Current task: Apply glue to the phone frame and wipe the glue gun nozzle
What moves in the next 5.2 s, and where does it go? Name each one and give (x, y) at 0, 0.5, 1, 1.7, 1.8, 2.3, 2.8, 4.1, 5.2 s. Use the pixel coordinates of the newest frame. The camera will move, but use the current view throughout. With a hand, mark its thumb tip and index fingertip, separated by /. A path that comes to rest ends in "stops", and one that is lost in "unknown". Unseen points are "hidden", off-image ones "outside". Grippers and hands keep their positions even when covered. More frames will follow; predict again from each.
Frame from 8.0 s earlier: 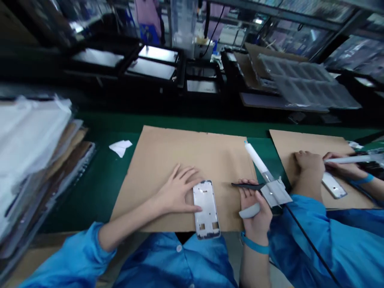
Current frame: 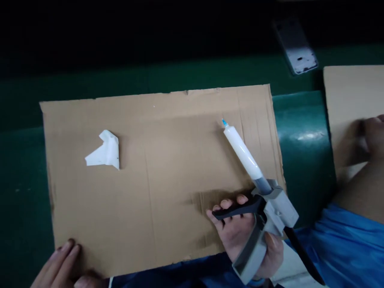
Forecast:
glue gun with white cartridge: hidden hidden (266, 230) (205, 233) (213, 239) (195, 239) (204, 224) (204, 223) (208, 232)
folded white wipe: (106, 152) (106, 152) (106, 152) (106, 152) (106, 152) (106, 152) (108, 147) (114, 153) (108, 152)

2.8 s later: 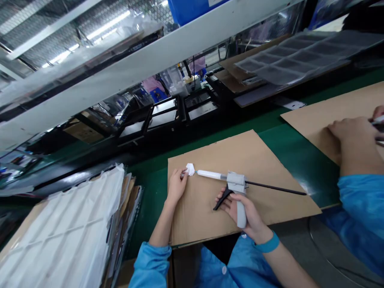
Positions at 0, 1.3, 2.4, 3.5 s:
glue gun with white cartridge: (235, 182) (235, 182) (236, 182) (234, 175)
right hand: (229, 195)/(221, 191) (232, 194)/(224, 191) (233, 193)/(225, 190) (233, 188)/(222, 185)

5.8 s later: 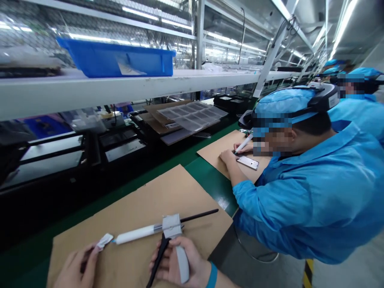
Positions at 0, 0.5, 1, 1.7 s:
glue gun with white cartridge: (170, 226) (170, 228) (174, 227) (179, 232)
folded white wipe: (104, 241) (111, 238) (117, 236) (117, 243)
right hand: (172, 245)/(159, 247) (173, 245)/(159, 248) (173, 245)/(159, 251) (178, 248)/(171, 251)

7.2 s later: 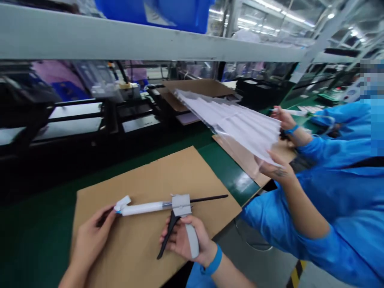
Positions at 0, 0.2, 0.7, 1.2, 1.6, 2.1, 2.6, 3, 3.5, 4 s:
glue gun with white cartridge: (179, 206) (182, 209) (185, 209) (186, 209) (185, 209) (180, 207) (180, 206) (183, 209) (186, 210) (186, 210)
folded white wipe: hidden (119, 206) (126, 208) (124, 209) (128, 209) (124, 207) (124, 208) (119, 207) (105, 208) (112, 209)
right hand: (182, 220)/(166, 225) (183, 225)/(170, 226) (186, 223)/(175, 227) (186, 222)/(177, 225) (185, 221)/(176, 225) (181, 220)/(170, 224) (181, 220)/(170, 223) (183, 223)/(173, 224) (185, 222)/(177, 222) (186, 220)/(178, 223)

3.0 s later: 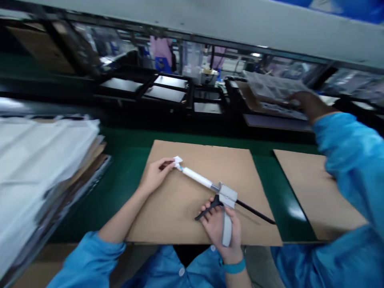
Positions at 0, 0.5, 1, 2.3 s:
folded white wipe: (178, 162) (168, 157) (171, 161) (171, 161)
left hand: (176, 163)/(175, 162) (168, 161)/(167, 154) (165, 162)/(170, 158) (168, 163)/(171, 161)

